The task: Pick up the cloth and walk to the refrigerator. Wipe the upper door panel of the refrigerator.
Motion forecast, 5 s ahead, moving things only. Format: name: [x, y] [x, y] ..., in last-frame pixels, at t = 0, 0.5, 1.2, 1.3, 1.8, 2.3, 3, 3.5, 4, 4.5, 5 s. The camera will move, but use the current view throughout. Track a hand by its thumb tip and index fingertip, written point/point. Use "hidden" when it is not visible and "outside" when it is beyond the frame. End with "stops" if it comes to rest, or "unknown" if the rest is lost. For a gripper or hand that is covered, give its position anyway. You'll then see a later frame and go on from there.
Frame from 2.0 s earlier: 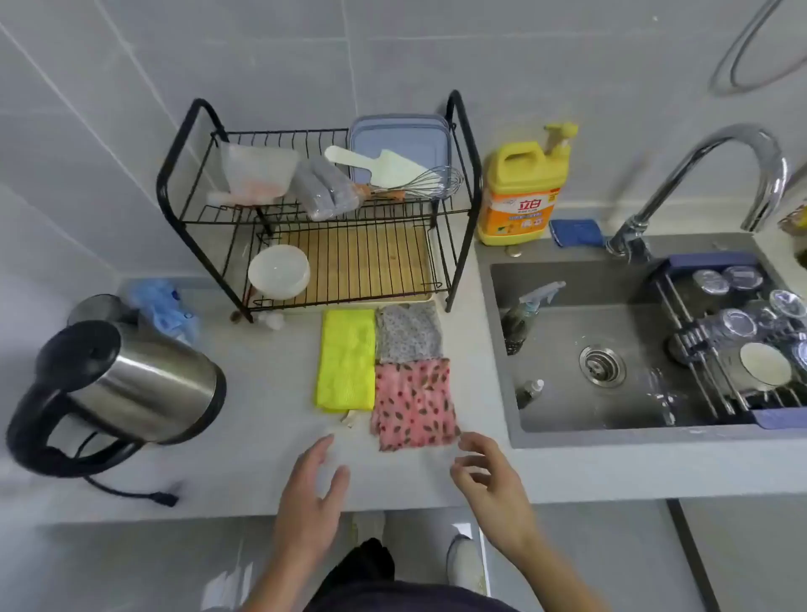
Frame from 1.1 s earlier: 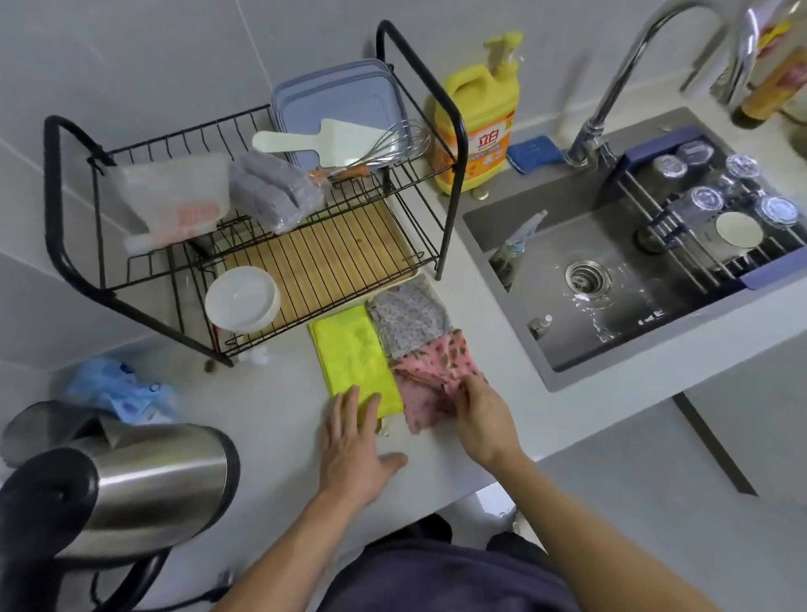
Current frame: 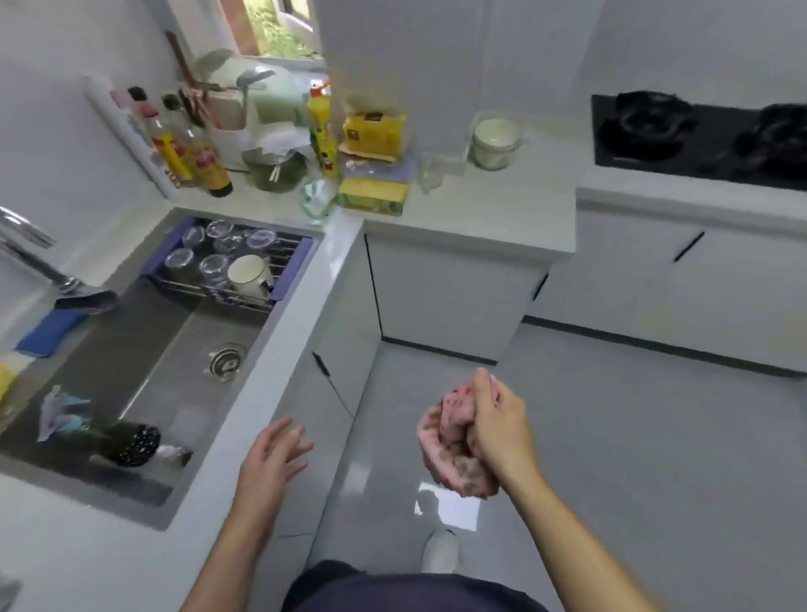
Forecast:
pink floral cloth: [454, 437] [619, 378] [744, 306] [786, 321] outside outside outside outside outside hidden hidden
left hand: [295, 435]/[294, 421] [459, 324]/[461, 318] [606, 240]/[613, 247] [640, 245]/[647, 251] outside outside outside outside outside unknown
right hand: [480, 368]/[466, 407] [637, 353]/[627, 371] [771, 323]/[759, 321] outside/[793, 339] outside outside outside outside outside unknown

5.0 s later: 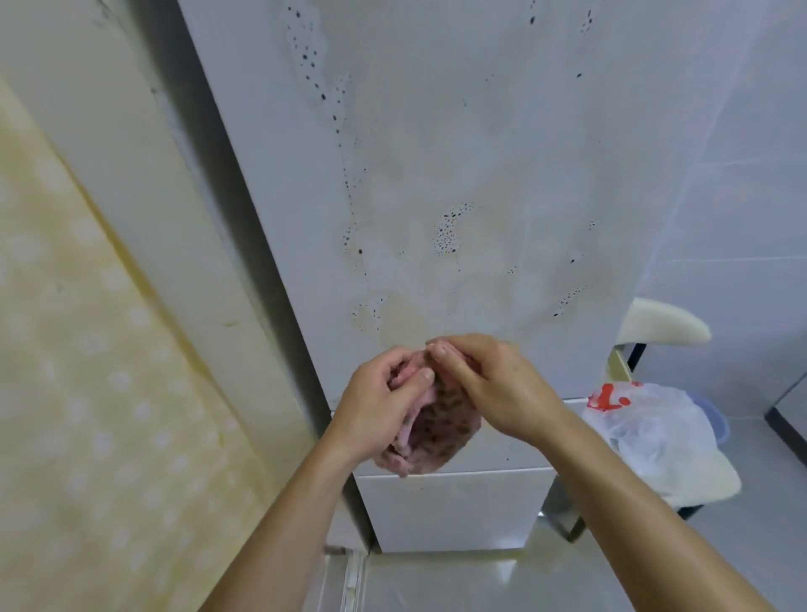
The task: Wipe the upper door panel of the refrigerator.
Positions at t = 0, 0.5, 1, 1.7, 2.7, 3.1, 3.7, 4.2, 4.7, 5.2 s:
pink floral cloth: [429, 419] [422, 366] [429, 276] [370, 292] [450, 210] [427, 249] [421, 232] [428, 254] [412, 282] [391, 253]
left hand: [428, 371]/[433, 366] [419, 287]/[428, 292] [413, 198]/[415, 171] [387, 119]/[393, 168] [378, 249]/[372, 204] [291, 191]/[307, 177] [278, 196]/[280, 166] [273, 185]/[277, 204] [389, 165]/[408, 219] [347, 162]/[349, 185]
right hand: [436, 348]/[439, 372] [430, 274]/[435, 283] [430, 153]/[425, 130] [413, 297]/[424, 300] [485, 136]/[484, 116] [535, 161]/[519, 192] [529, 182]/[538, 152] [518, 166]/[524, 197] [416, 176]/[394, 222] [418, 209]/[404, 221]

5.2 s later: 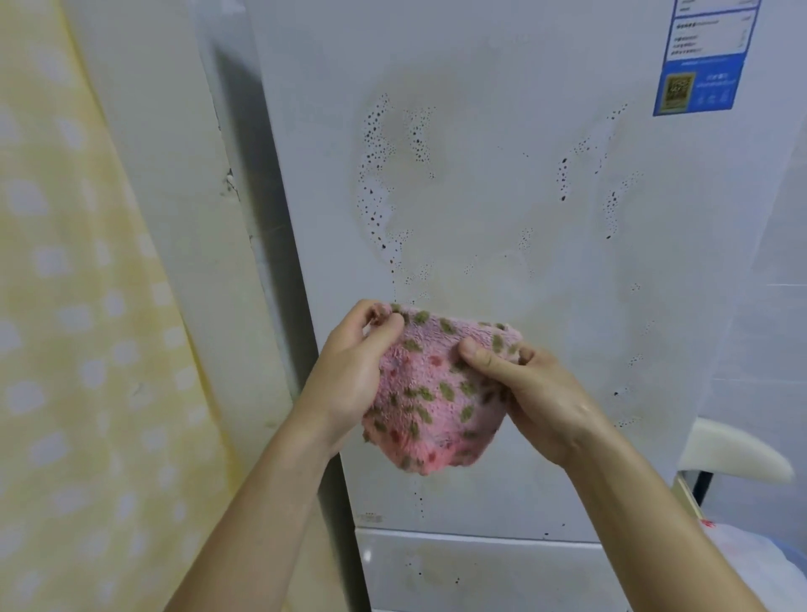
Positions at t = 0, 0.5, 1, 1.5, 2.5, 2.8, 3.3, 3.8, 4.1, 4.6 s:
pink floral cloth: [435, 389] [367, 243] [329, 185] [302, 86] [327, 209] [307, 48] [362, 207] [382, 105] [409, 140] [455, 158]
left hand: [401, 308]/[401, 325] [329, 196]/[328, 180] [241, 152]/[223, 109] [237, 171]/[190, 97] [234, 177]/[189, 101] [242, 179]/[192, 100] [235, 179]/[191, 99] [311, 161]/[292, 100] [311, 162]/[293, 96] [312, 160]/[299, 102]
right hand: [462, 354]/[448, 355] [398, 245]/[434, 220] [296, 204]/[321, 143] [265, 111]/[278, 41] [306, 226]/[297, 177] [274, 72]/[274, 1] [340, 227]/[336, 175] [354, 130]/[363, 68] [382, 152]/[387, 89] [435, 175]/[440, 112]

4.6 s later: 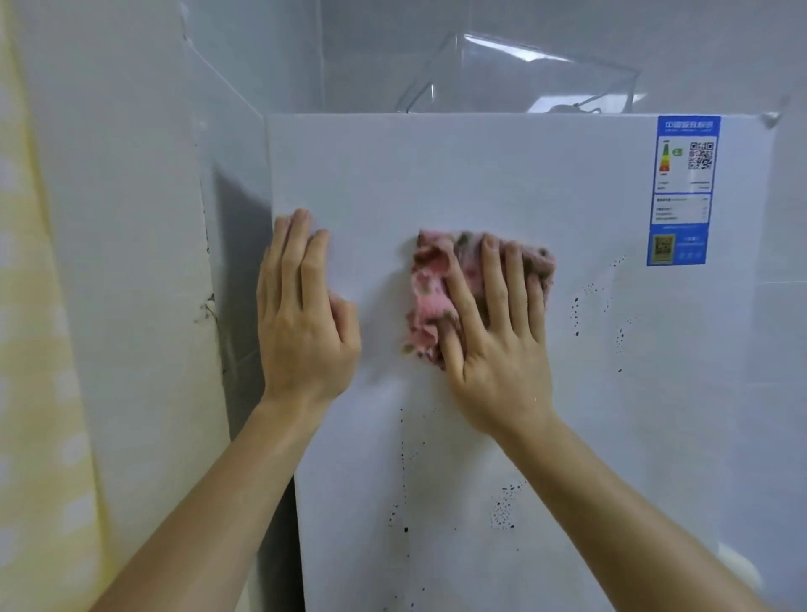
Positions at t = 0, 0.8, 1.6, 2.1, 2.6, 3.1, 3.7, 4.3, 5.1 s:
pink floral cloth: [477, 294] [534, 271] [604, 282] [630, 219] [668, 168] [693, 228] [706, 276] [703, 333] [652, 317]
left hand: [316, 287]/[310, 231] [395, 268]/[376, 218] [446, 267]/[405, 216] [469, 262]/[440, 204] [474, 258]/[453, 192] [492, 262]/[478, 199] [491, 264]/[478, 205] [491, 268]/[476, 206] [488, 272]/[478, 207]
right hand: [454, 309]/[462, 251] [507, 289]/[522, 231] [570, 294]/[586, 241] [600, 233]/[616, 180] [635, 183]/[653, 126] [664, 243]/[679, 189] [683, 287]/[708, 241] [678, 343]/[697, 297] [623, 332]/[638, 282]

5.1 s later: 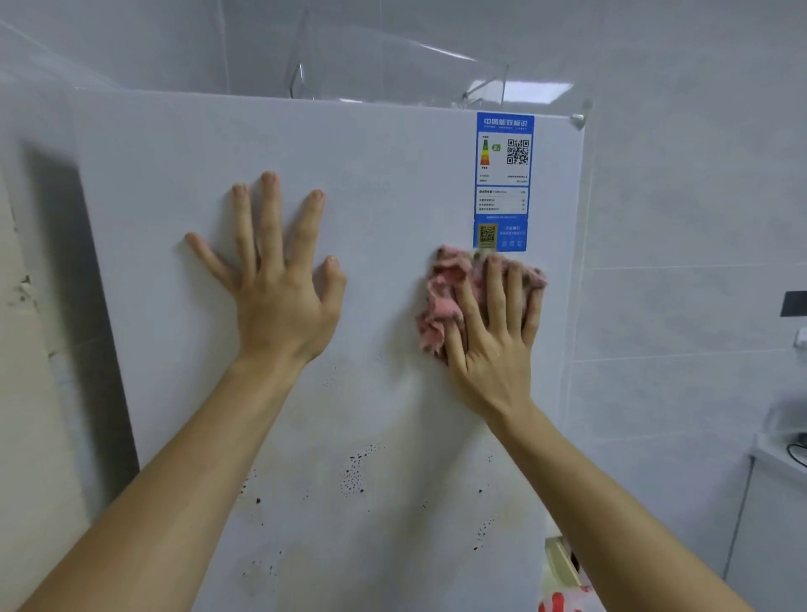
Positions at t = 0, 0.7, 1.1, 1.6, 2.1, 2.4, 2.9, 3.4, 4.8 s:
pink floral cloth: [478, 299] [425, 235] [378, 335] [338, 280] [299, 214] [270, 352] [211, 269] [146, 312] [334, 256]
left hand: [325, 256]/[310, 193] [327, 260]/[309, 194] [306, 266]/[301, 204] [234, 277]/[237, 226] [187, 292]/[186, 241] [158, 308]/[151, 255] [96, 310]/[69, 250] [117, 321]/[71, 257] [219, 340]/[201, 288]
right hand: [455, 313]/[467, 267] [391, 247]/[405, 196] [350, 353]/[354, 303] [309, 296]/[319, 246] [266, 232]/[275, 177] [240, 372]/[243, 317] [172, 294]/[185, 235] [110, 336]/[109, 275] [310, 273]/[321, 221]

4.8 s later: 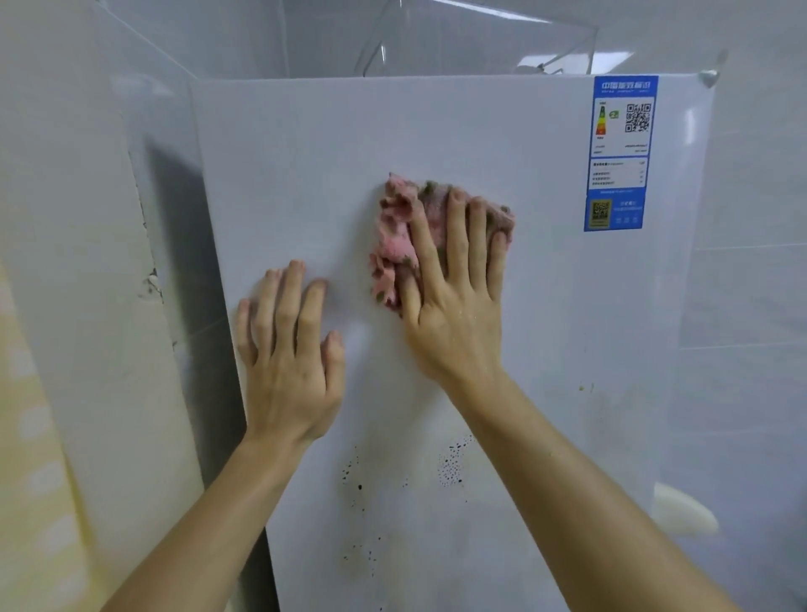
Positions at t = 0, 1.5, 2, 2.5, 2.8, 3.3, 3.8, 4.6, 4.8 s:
pink floral cloth: [440, 240] [549, 333] [594, 257] [632, 250] [625, 348] [641, 275] [609, 359] [536, 341] [485, 345]
left hand: [326, 328]/[308, 277] [418, 312]/[400, 263] [449, 312]/[438, 264] [456, 312]/[436, 264] [454, 311]/[435, 264] [450, 316]/[436, 263] [348, 355]/[328, 306] [307, 369]/[302, 321] [299, 371]/[296, 323]
right hand: [416, 258]/[428, 204] [516, 345]/[537, 290] [565, 269]/[588, 221] [603, 260]/[624, 212] [606, 356]/[622, 315] [626, 284]/[643, 241] [586, 368]/[609, 326] [504, 353]/[527, 309] [464, 362]/[478, 320]

